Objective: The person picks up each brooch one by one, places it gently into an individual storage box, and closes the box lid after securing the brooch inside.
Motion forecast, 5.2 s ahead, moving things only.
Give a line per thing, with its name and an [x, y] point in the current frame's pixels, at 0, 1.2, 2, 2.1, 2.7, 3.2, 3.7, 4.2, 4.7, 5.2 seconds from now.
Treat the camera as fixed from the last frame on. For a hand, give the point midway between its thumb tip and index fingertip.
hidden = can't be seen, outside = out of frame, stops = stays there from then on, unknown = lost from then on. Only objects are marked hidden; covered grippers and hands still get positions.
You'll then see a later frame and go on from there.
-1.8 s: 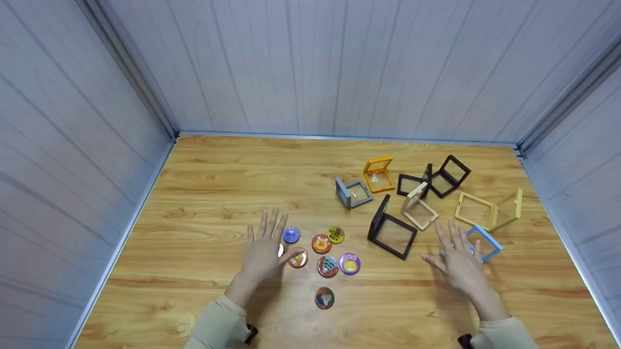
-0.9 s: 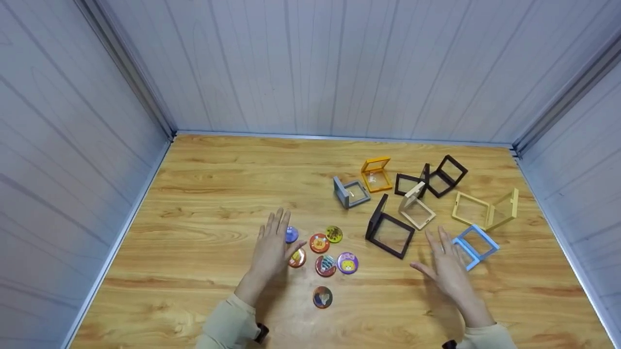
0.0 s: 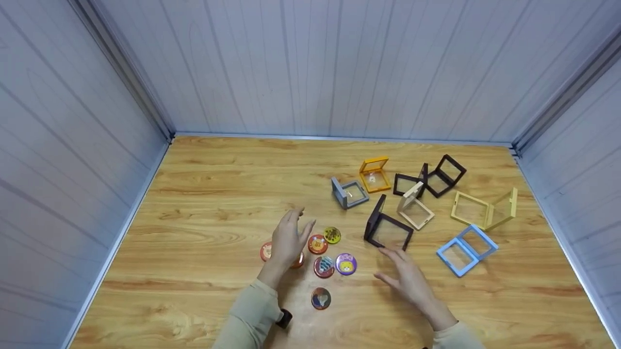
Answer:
gray hinged display box: [349, 194] [349, 194] [349, 193] [349, 193] [349, 194] [347, 197] [342, 202] [334, 210] [336, 231] [347, 257]
purple brooch with yellow cartoon: [345, 264] [345, 264] [345, 264] [345, 264] [346, 265] [346, 267] [350, 270] [353, 271] [360, 275] [372, 277]
left hand: [306, 213] [333, 191] [342, 192] [342, 193] [338, 193] [334, 194] [328, 198] [321, 207] [320, 231] [329, 255]
right hand: [374, 259] [337, 260] [337, 262] [337, 263] [338, 263] [340, 264] [343, 267] [346, 268] [353, 272] [365, 275]

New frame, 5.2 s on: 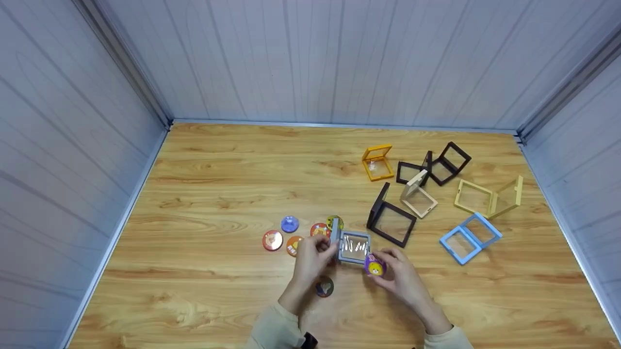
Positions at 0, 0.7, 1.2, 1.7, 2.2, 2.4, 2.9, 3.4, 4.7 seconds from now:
gray hinged display box: [350, 245] [358, 258] [359, 259] [358, 259] [358, 260] [359, 260] stops
purple brooch with yellow cartoon: [376, 266] [373, 264] [367, 261] stops
left hand: [333, 243] [343, 257] [343, 259] [344, 258] [345, 259] [344, 259] [346, 259] [346, 260] [368, 267]
right hand: [368, 263] [366, 260] [361, 257] [359, 257] [358, 257] [358, 257] [367, 259] [377, 249] [375, 249]

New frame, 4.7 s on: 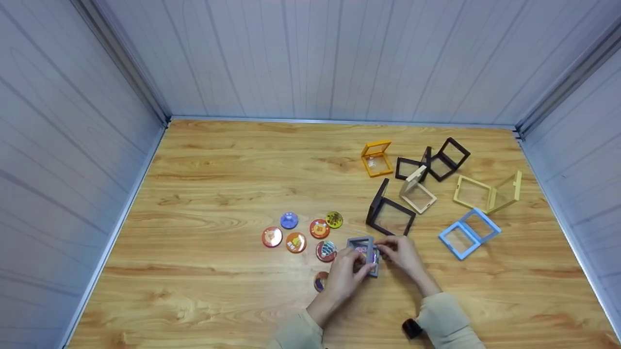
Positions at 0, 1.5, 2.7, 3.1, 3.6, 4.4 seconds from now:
gray hinged display box: [363, 256] [365, 257] [361, 248] [345, 237] [305, 215] [251, 204]
purple brooch with yellow cartoon: [364, 255] [364, 255] [361, 247] [345, 236] [305, 214] [251, 203]
left hand: [367, 263] [373, 267] [357, 258] [341, 249] [303, 228] [250, 215]
right hand: [374, 245] [376, 244] [378, 249] [378, 250] [380, 252] [388, 248]

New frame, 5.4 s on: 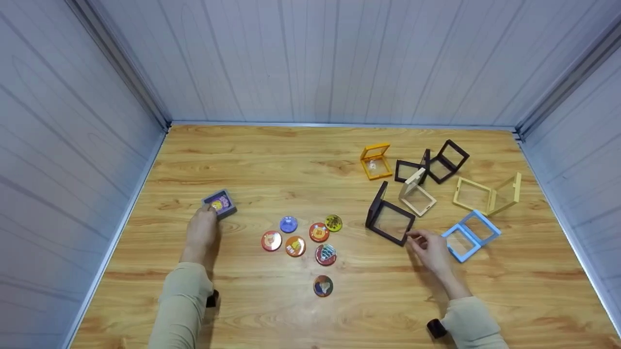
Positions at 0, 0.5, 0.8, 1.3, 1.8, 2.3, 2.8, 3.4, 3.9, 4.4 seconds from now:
gray hinged display box: [219, 205] [209, 202] [205, 201] stops
purple brooch with yellow cartoon: [219, 204] [209, 201] [205, 200] stops
large black hinged display box: [389, 218] [389, 218] [389, 218] [389, 218] [389, 218] [390, 218] [387, 221] [385, 225] [384, 228] [380, 233]
left hand: [209, 214] [198, 212] [194, 209] [190, 210] [188, 205] [193, 201] [229, 207] [282, 233] [298, 242] [297, 242]
right hand: [405, 235] [403, 211] [387, 198] [373, 190] [374, 193] [377, 193] [378, 193] [384, 196] [390, 200] [391, 209]

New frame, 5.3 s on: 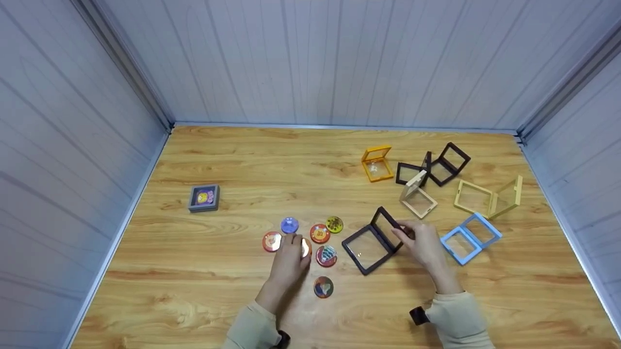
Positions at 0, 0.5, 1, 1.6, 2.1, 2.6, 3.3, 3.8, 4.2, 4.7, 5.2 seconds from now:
orange cartoon brooch: [301, 247] [326, 247] [350, 244] [365, 244] stops
left hand: [302, 244] [327, 242] [348, 240] [364, 242] [368, 242] [369, 241] [351, 243] [348, 248] stops
right hand: [390, 225] [389, 228] [389, 228] [390, 229] [390, 229] [389, 229] [390, 230] [392, 228] [378, 237] [358, 252] [355, 258]

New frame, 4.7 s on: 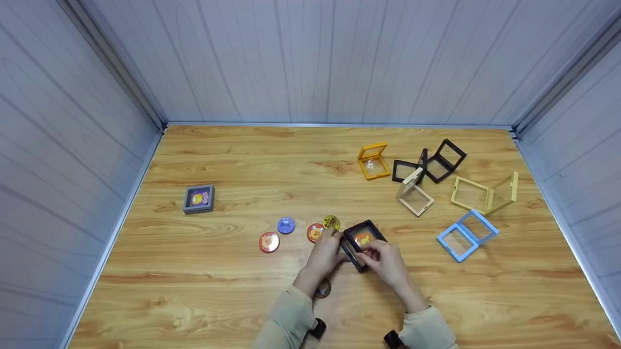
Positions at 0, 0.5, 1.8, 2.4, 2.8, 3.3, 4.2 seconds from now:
large black hinged display box: [364, 244] [365, 245] [366, 245] [370, 241] [373, 229] [362, 207] [323, 187]
orange cartoon brooch: [364, 242] [364, 242] [365, 242] [369, 239] [372, 227] [361, 205] [322, 185]
cream hinged display box: [414, 194] [414, 194] [414, 194] [414, 194] [413, 193] [412, 195] [404, 214]
left hand: [344, 246] [344, 245] [350, 248] [353, 243] [359, 233] [351, 211] [313, 191]
right hand: [356, 251] [353, 258] [379, 233] [412, 184] [407, 176] [407, 183] [402, 199]

